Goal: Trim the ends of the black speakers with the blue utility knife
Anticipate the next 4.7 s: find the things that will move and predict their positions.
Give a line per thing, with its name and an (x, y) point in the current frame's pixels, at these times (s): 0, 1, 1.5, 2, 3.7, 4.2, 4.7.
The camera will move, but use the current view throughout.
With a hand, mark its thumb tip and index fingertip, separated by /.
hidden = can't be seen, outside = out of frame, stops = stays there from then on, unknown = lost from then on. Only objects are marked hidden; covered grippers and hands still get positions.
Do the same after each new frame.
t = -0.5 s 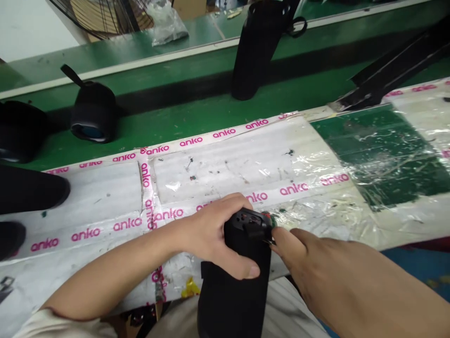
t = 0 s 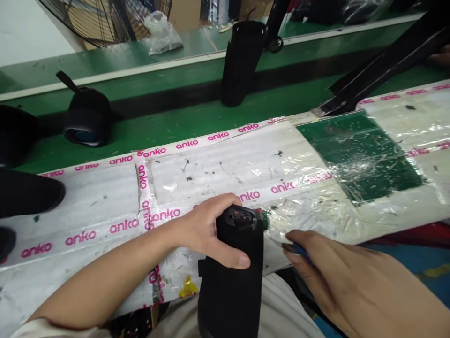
black cylindrical speaker: (232, 274) (234, 271) (238, 285) (240, 282) (280, 287) (292, 289) (232, 284)
blue utility knife: (298, 251) (271, 240) (270, 240) (270, 239) (347, 279) (323, 267) (304, 257)
left hand: (249, 271)/(238, 221) (254, 273)/(240, 224) (262, 273)/(238, 224) (260, 275)/(236, 223) (281, 281)/(251, 218) (284, 293)/(257, 220) (251, 290)/(242, 228)
right hand: (304, 252)/(289, 241) (299, 246)/(278, 251) unknown

